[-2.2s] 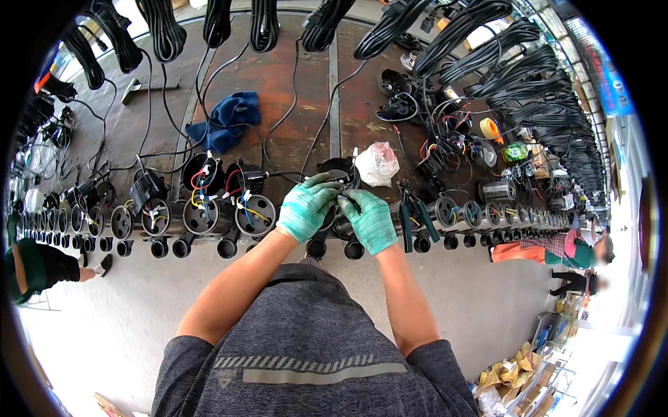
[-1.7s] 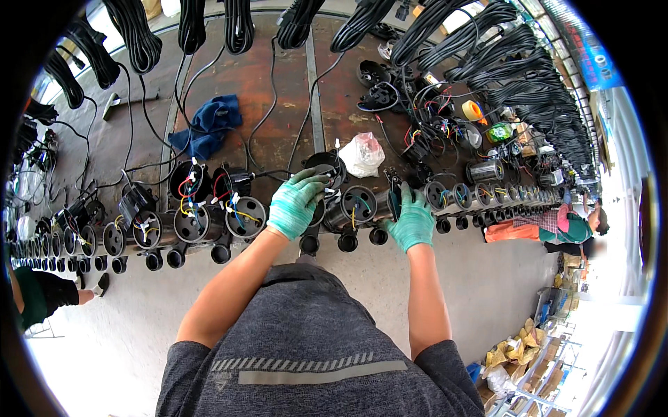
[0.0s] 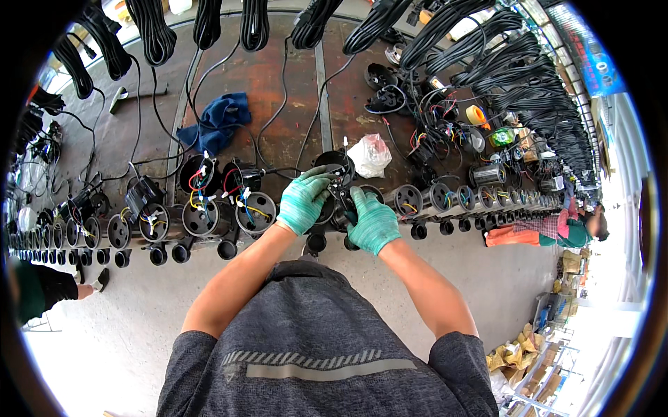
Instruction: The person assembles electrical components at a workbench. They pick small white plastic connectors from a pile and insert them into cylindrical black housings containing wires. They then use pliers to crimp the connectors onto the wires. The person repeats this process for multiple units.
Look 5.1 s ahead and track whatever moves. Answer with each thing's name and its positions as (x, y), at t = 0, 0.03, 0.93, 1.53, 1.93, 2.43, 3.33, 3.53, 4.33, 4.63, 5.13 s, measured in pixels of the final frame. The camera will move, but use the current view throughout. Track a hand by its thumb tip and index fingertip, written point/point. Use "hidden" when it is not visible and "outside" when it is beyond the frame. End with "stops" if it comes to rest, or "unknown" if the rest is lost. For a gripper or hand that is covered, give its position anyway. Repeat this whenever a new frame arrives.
green-handled crimping pliers: (345, 204) (346, 204) (424, 200) stops
black component with wires: (333, 172) (334, 171) (329, 173) (328, 172) (327, 174) (331, 171) (323, 171) (321, 172) (323, 165) (304, 170) (299, 161)
left hand: (325, 193)/(331, 180) (326, 193)/(331, 180) (320, 198)/(324, 187) (323, 200)/(330, 188) (324, 201)/(330, 189) (322, 197)/(326, 186) (316, 189)/(317, 181) (313, 188)/(313, 179) (311, 190)/(316, 168) (306, 196)/(313, 177) (305, 186)/(308, 170)
right hand: (350, 224)/(354, 188) (349, 225)/(354, 188) (369, 188)/(370, 173) (337, 189)/(324, 179) (335, 194)/(330, 187) (332, 196)/(326, 182) (337, 181)/(334, 182) (335, 183)/(332, 180) (338, 181)/(338, 176) (321, 195)/(321, 187) (312, 189)/(313, 182)

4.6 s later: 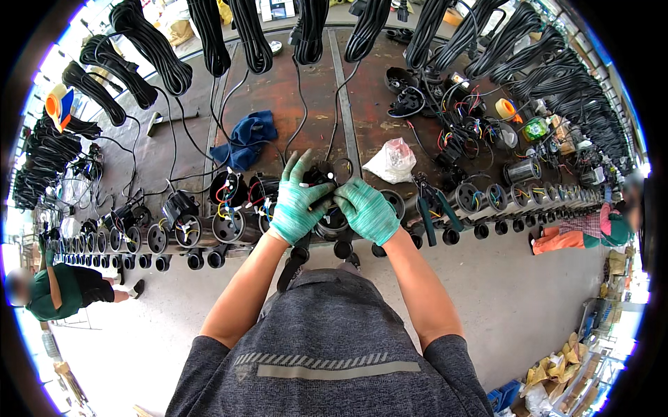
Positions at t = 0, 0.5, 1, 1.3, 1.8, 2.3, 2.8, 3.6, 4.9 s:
black component with wires: (322, 179) (316, 170) (320, 175) (330, 173) (314, 180) (329, 174) (340, 176) (346, 173) (354, 179)
left hand: (326, 204)/(331, 185) (326, 194)/(327, 179) (310, 184)/(312, 173) (327, 184)/(329, 172) (304, 186)/(303, 177) (329, 191)/(333, 182) (337, 197)/(343, 189) (342, 195)/(350, 181) (345, 204)/(353, 193)
right hand: (339, 202)/(339, 194) (329, 196)/(330, 190) (346, 212)/(341, 200) (336, 209)/(335, 198) (340, 212)/(343, 200) (357, 203)/(356, 200) (372, 214)/(374, 208) (364, 198)/(361, 190) (367, 204)/(366, 191)

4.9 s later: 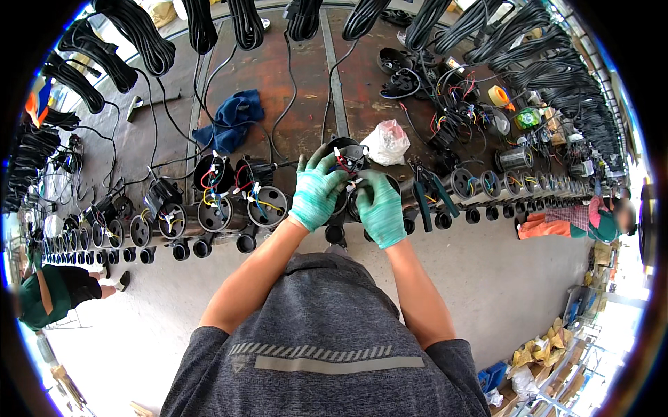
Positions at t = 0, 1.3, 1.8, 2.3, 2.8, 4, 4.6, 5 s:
right hand: (361, 187)/(361, 174) (354, 183)/(351, 188) (359, 185)/(352, 174) (379, 154)/(378, 149) (387, 149)/(385, 145) (357, 171)/(355, 164) (354, 171)/(353, 165) (346, 171)/(349, 167)

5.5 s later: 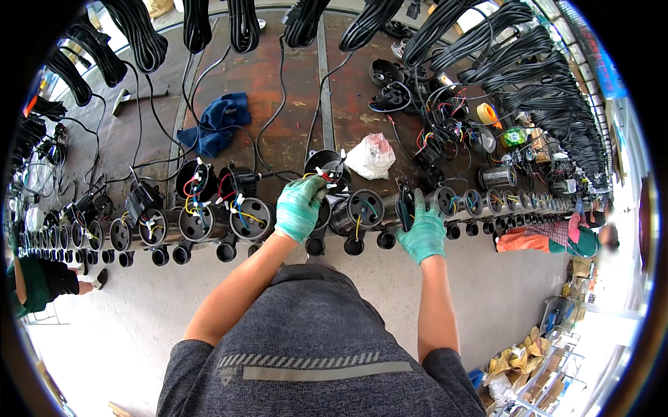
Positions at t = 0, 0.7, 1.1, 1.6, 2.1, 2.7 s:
green-handled crimping pliers: (405, 205) (341, 201) (336, 203) (341, 196) (431, 177) hidden
black component with wires: (330, 174) (328, 171) (327, 172) (318, 166) (304, 167) (296, 170)
left hand: (324, 191)/(324, 183) (322, 192)/(326, 178) (318, 195)/(321, 180) (312, 190)/(316, 173) (292, 185)/(290, 171) (285, 180)/(281, 173)
right hand: (400, 231)/(420, 190) (349, 229)/(355, 189) (346, 223)/(349, 190) (346, 228)/(343, 176) (416, 198)/(430, 166) (457, 183)/(462, 168)

